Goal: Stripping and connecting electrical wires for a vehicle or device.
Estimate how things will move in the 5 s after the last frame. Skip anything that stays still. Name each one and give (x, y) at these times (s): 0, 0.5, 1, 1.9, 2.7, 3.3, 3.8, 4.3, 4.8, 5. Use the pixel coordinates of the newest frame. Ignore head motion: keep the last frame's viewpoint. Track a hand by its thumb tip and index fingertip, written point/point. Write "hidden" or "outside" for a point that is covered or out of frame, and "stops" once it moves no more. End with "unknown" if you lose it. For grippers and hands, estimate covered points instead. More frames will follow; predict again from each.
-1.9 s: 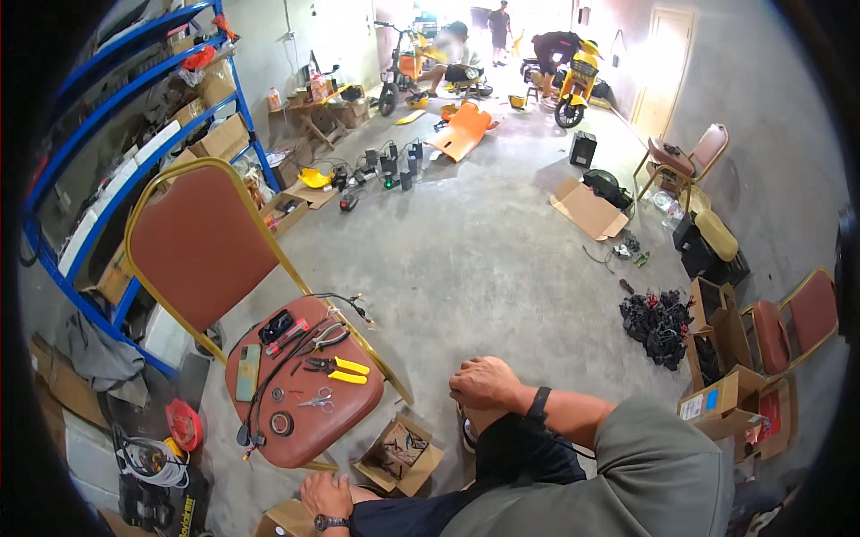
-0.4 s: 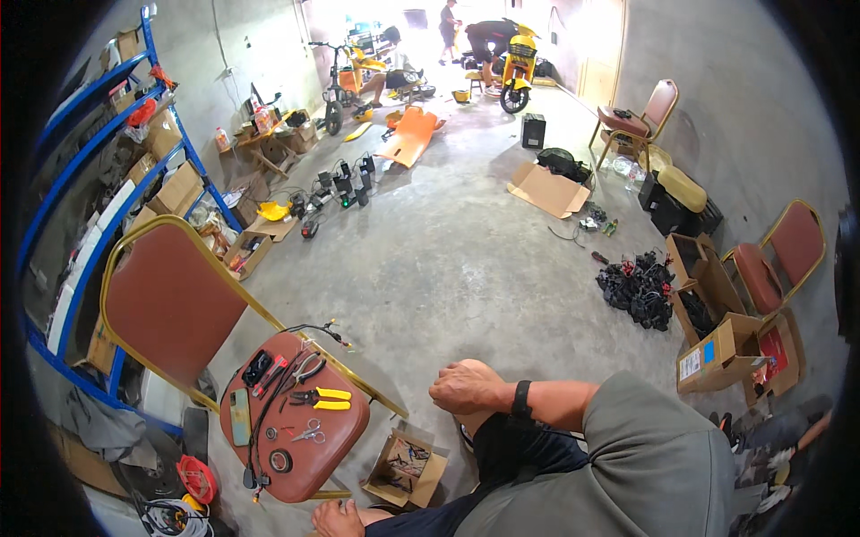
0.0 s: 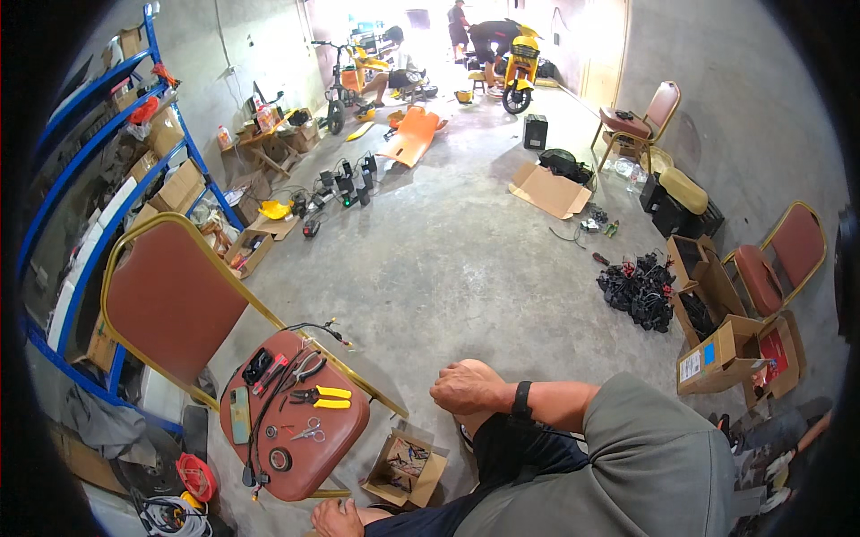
left hand: (349, 500)/(340, 500) (350, 501)/(341, 501) (352, 500)/(341, 500) (351, 503)/(340, 503) (346, 498)/(336, 499) (354, 506)/(342, 507) (351, 507)/(340, 505) (350, 505)/(339, 505) (357, 507)/(345, 506) (366, 493)/(355, 495)
right hand: (442, 400)/(449, 397) (448, 398)/(448, 397) (447, 398)/(447, 397) (428, 386)/(424, 381) (297, 387)/(261, 242) (423, 397)/(374, 293) (376, 368)/(375, 365) (413, 380)/(418, 384) (410, 383)/(412, 387) (379, 351)/(373, 354)

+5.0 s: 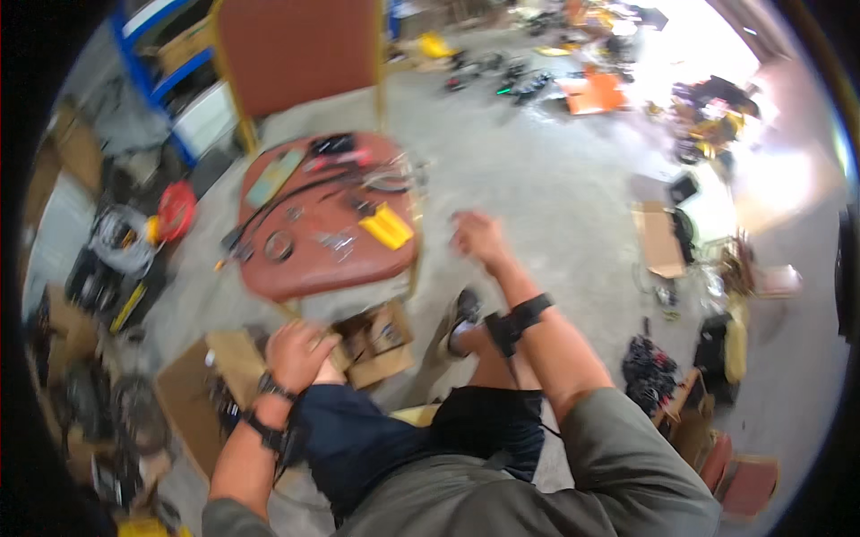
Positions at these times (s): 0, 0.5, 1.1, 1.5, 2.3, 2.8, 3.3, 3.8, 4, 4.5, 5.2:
short red and black wire piece: (311, 222) (311, 222) (311, 222) (311, 222) (311, 222) (316, 227) (350, 200) (365, 205) (358, 200) stops
black cable harness with connectors: (308, 185) (321, 176) (333, 182) (332, 185) (317, 184) stops
left hand: (334, 341)/(321, 334) (311, 193)/(303, 182) (299, 203)/(299, 189) (300, 201)/(297, 197) (295, 201)/(296, 189) (307, 229)/(308, 224) (335, 213)/(338, 206) (361, 222)/(362, 209) (355, 213)/(353, 198) (353, 216)/(354, 211) (354, 218)/(355, 212)
right hand: (460, 223)/(451, 220) (403, 182)/(397, 168) (405, 167)/(403, 150) (402, 172)/(401, 154) (407, 167)/(404, 153) (428, 180)/(428, 166) (414, 188)/(412, 179) (373, 209)/(374, 208) (366, 208)/(366, 206) (359, 204)/(360, 201) (364, 195)/(363, 199)

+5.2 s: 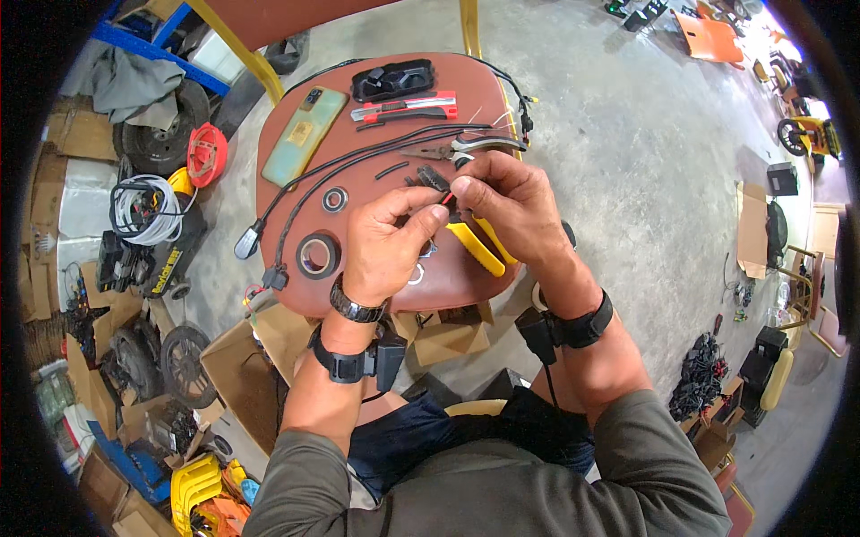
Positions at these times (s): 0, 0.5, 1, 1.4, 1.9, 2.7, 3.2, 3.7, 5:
yellow-handled wire stripper: (464, 226) (464, 226) (464, 226) (464, 226) (464, 226) (479, 204) (487, 350) (470, 356) (465, 365)
short red and black wire piece: (446, 200) (445, 197) (364, 176) (354, 178) (421, 230) (436, 355) (433, 353) (432, 351) (437, 357)
left hand: (439, 215)/(440, 201) (451, 218)/(454, 208) (376, 189)/(368, 188) (371, 183)/(364, 176) (420, 231)/(420, 222) (433, 347)/(428, 347) (433, 351)/(428, 341) (430, 344)/(428, 342) (434, 348)/(433, 349)
right hand: (458, 185)/(456, 188) (459, 193)/(454, 195) (424, 172)/(413, 160) (415, 172)/(403, 163) (443, 228)/(436, 218) (499, 223)/(491, 200) (482, 359)/(475, 352) (472, 368)/(471, 361) (465, 374)/(471, 364)

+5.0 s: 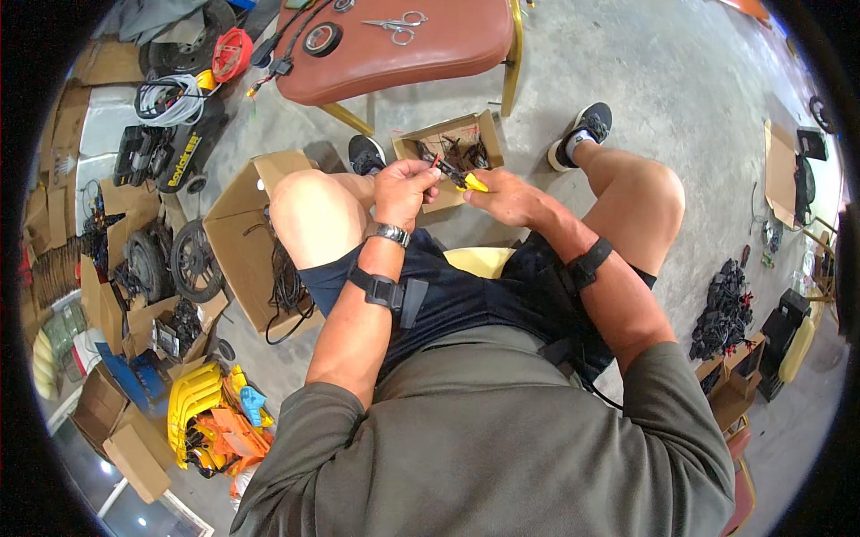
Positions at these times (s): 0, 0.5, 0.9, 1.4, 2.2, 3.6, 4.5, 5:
left hand: (435, 170)/(433, 172) (439, 173)/(435, 173) (436, 170)/(432, 168) (437, 172)/(433, 172) (434, 169)/(429, 167) (431, 166)/(426, 163) (427, 163)/(425, 160) (425, 162)/(421, 158)
right hand: (467, 195)/(475, 192) (464, 198)/(473, 193) (458, 200)/(467, 185) (462, 202)/(470, 185) (460, 196)/(461, 179) (454, 195)/(459, 179) (453, 191)/(463, 191) (453, 194)/(463, 194)

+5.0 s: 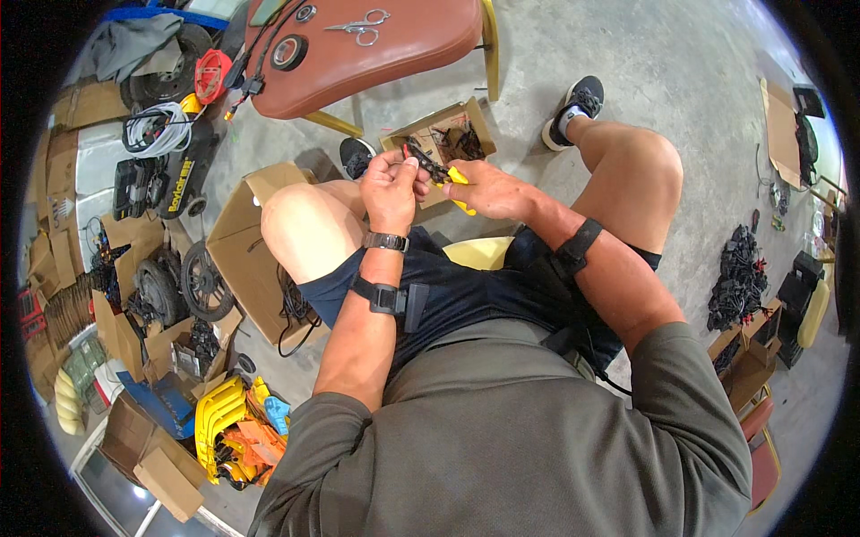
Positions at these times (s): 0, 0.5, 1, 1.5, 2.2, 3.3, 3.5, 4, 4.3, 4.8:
short red and black wire piece: (406, 153) (409, 154) (408, 155) (407, 153) (418, 160) (427, 164) stops
left hand: (412, 159)/(408, 155) (415, 161)/(412, 157) (417, 161)/(412, 159) (412, 162)/(409, 161) (420, 166)/(421, 170) stops
right hand: (444, 188)/(455, 186) (447, 189)/(454, 181) (448, 190)/(453, 185) (453, 189)/(454, 177) (462, 180)/(446, 149) (457, 187)/(457, 168) (455, 189)/(457, 169) (456, 192)/(462, 180) stops

